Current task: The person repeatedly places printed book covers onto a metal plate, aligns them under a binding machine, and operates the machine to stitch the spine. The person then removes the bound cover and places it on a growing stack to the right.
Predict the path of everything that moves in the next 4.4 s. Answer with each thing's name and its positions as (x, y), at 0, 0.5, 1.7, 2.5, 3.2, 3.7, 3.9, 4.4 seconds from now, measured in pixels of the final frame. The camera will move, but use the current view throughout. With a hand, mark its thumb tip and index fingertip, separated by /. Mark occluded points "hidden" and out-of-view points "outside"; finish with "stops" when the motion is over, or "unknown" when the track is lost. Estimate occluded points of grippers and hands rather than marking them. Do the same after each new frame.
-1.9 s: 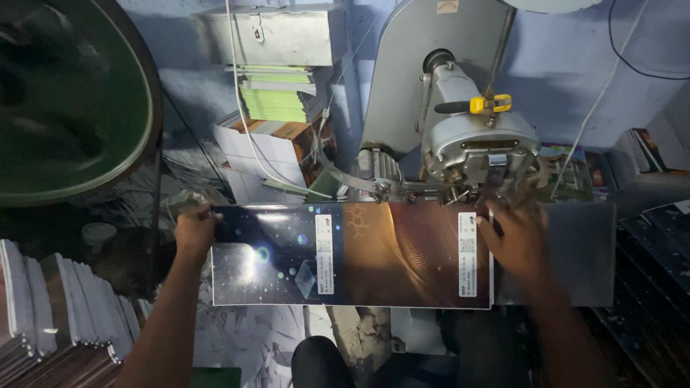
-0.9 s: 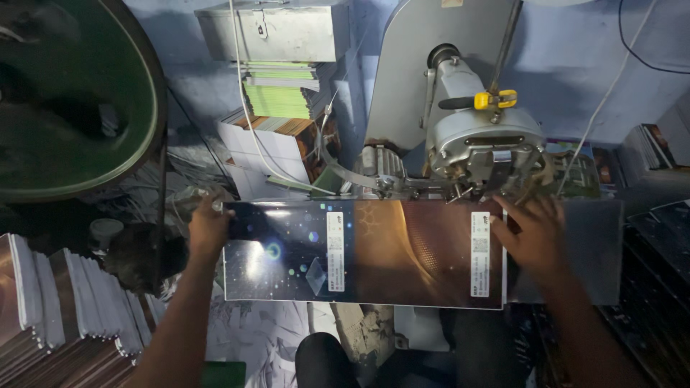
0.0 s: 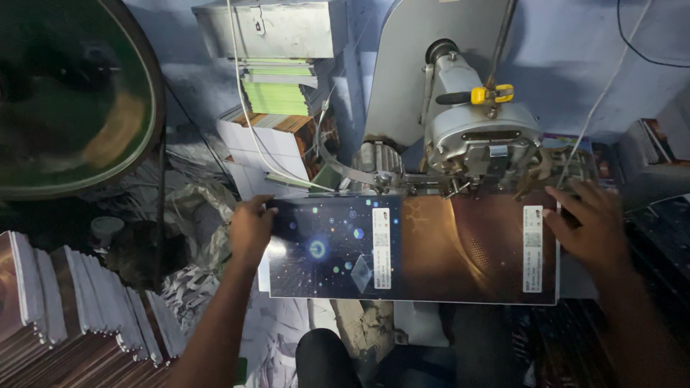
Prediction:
long blue and brown printed booklet: (412, 248) (420, 249) (471, 247) (506, 248) (531, 249) (557, 247) (561, 246) (575, 250)
left hand: (275, 211)/(269, 195) (283, 210)/(277, 195) (326, 212)/(311, 192) (353, 226)/(356, 209) (381, 219)/(379, 220) (409, 221)/(411, 216) (408, 229)/(415, 209) (415, 233)/(426, 210)
right hand: (546, 218)/(551, 190) (538, 219)/(548, 207) (495, 213)/(516, 194) (489, 215)/(499, 190) (479, 215)/(488, 197) (501, 213)/(507, 185) (504, 211)/(516, 190) (488, 213)/(494, 191)

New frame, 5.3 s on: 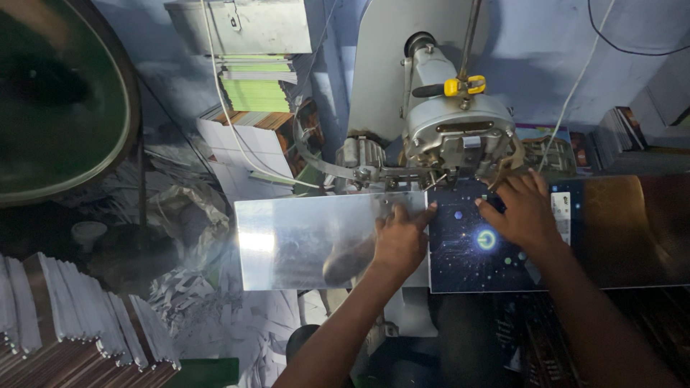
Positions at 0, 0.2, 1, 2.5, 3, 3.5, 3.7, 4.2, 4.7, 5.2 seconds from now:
long blue and brown printed booklet: (582, 233) (584, 232) (623, 235) outside outside outside outside outside hidden hidden
left hand: (423, 236)/(434, 206) (421, 234)/(433, 205) (426, 236)/(430, 202) (435, 248)/(432, 208) (438, 249)/(432, 208) (418, 250)/(426, 211) (406, 242)/(406, 228) (371, 250)/(367, 241) (308, 263)/(303, 246) (145, 291)/(123, 274)
right hand: (480, 204)/(488, 181) (481, 205)/(489, 182) (587, 218)/(569, 177) outside (634, 253)/(651, 226) (530, 235)/(537, 210) (482, 241)/(482, 218) (380, 236)/(369, 212) (329, 220)/(329, 193) (321, 223)/(326, 196)

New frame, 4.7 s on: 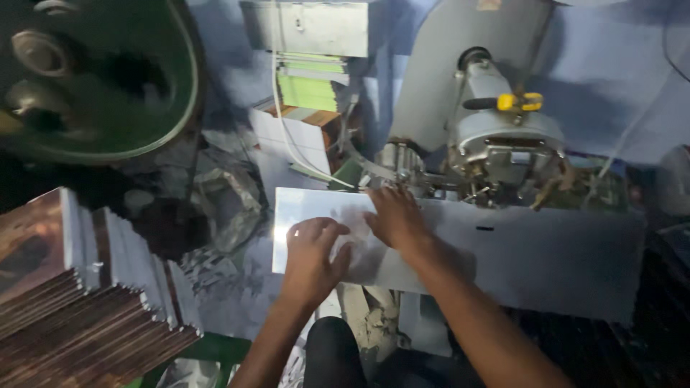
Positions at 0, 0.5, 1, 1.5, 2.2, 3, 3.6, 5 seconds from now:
long blue and brown printed booklet: (30, 239) (30, 239) (30, 239) outside outside (32, 293) (38, 291) (163, 264)
left hand: (347, 248)/(345, 232) (209, 248)/(195, 230) (103, 276)/(19, 252) (60, 290)/(50, 282) (168, 284)/(157, 272) (156, 209)/(136, 198) (151, 211)/(140, 204) (152, 215)/(130, 212)
right hand: (366, 217)/(368, 192) (359, 218)/(366, 193) (358, 218)/(365, 194) (357, 220)/(364, 194) (246, 238)/(243, 238) (241, 239)/(236, 221) (246, 240)/(246, 221) (351, 260)/(339, 255)

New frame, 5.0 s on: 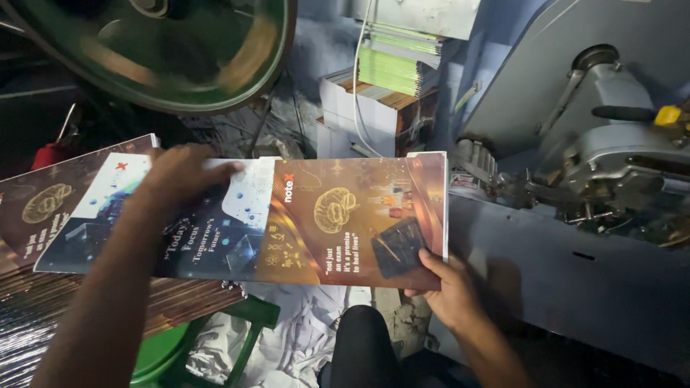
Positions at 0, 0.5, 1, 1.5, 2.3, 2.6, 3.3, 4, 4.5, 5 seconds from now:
long blue and brown printed booklet: (261, 220) (266, 222) (271, 217) (274, 186) (299, 165) (300, 168) (333, 183) (387, 221) (425, 234) (445, 238)
left hand: (236, 168)/(213, 161) (166, 157)/(144, 155) (106, 185)/(104, 186) (77, 187)/(76, 175) (78, 84)/(70, 61) (87, 68)/(78, 44) (190, 80)/(189, 67) (269, 155)/(266, 150) (301, 166)/(299, 161) (315, 168)/(313, 165)
right hand: (428, 253)/(414, 246) (433, 256)/(417, 253) (436, 248)/(426, 243) (456, 220)/(450, 222) (505, 199)/(490, 196) (499, 229)/(477, 215) (485, 233)/(469, 224) (523, 231)/(526, 238) (566, 242)/(577, 252) (587, 254)/(627, 243)

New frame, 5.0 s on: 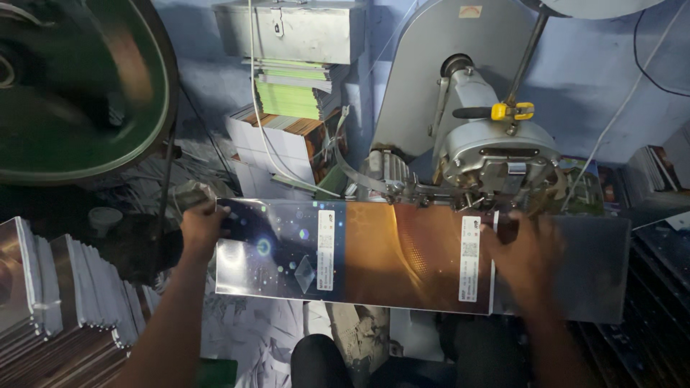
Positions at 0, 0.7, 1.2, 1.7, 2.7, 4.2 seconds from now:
long blue and brown printed booklet: (354, 253) (366, 256) (370, 256) (391, 259) (428, 257) (492, 262)
left hand: (228, 208)/(226, 205) (239, 211)/(236, 205) (243, 211)/(236, 201) (261, 215)/(252, 197) (294, 213)/(283, 195) (346, 225)/(348, 214)
right hand: (486, 235)/(514, 217) (498, 236)/(504, 209) (503, 235)/(509, 210) (524, 236)/(531, 214) (550, 228)/(559, 216) (488, 227)/(494, 213)

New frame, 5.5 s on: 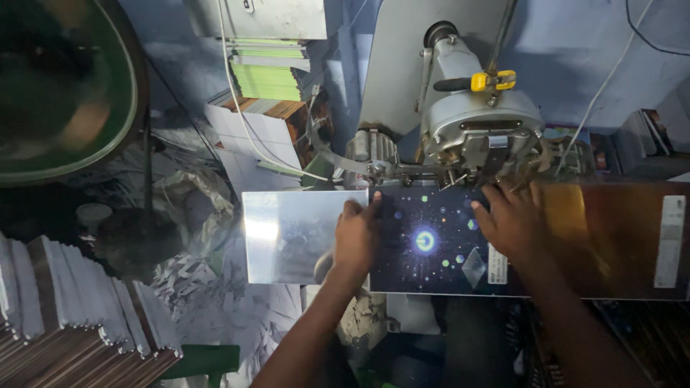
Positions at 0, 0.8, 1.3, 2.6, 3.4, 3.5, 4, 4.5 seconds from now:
long blue and brown printed booklet: (528, 239) (553, 239) (576, 240) (604, 239) (668, 240) outside outside outside
left hand: (375, 224)/(379, 196) (403, 229)/(408, 202) (414, 231)/(429, 203) (429, 243)/(443, 211) (426, 246)/(439, 215) (428, 246)/(441, 216) (426, 248)/(441, 217) (433, 250)/(446, 216)
right hand: (475, 206)/(486, 187) (504, 205)/(517, 184) (473, 212)/(480, 189) (564, 224)/(554, 188) (647, 214)/(648, 203) (676, 219)/(672, 199) outside outside

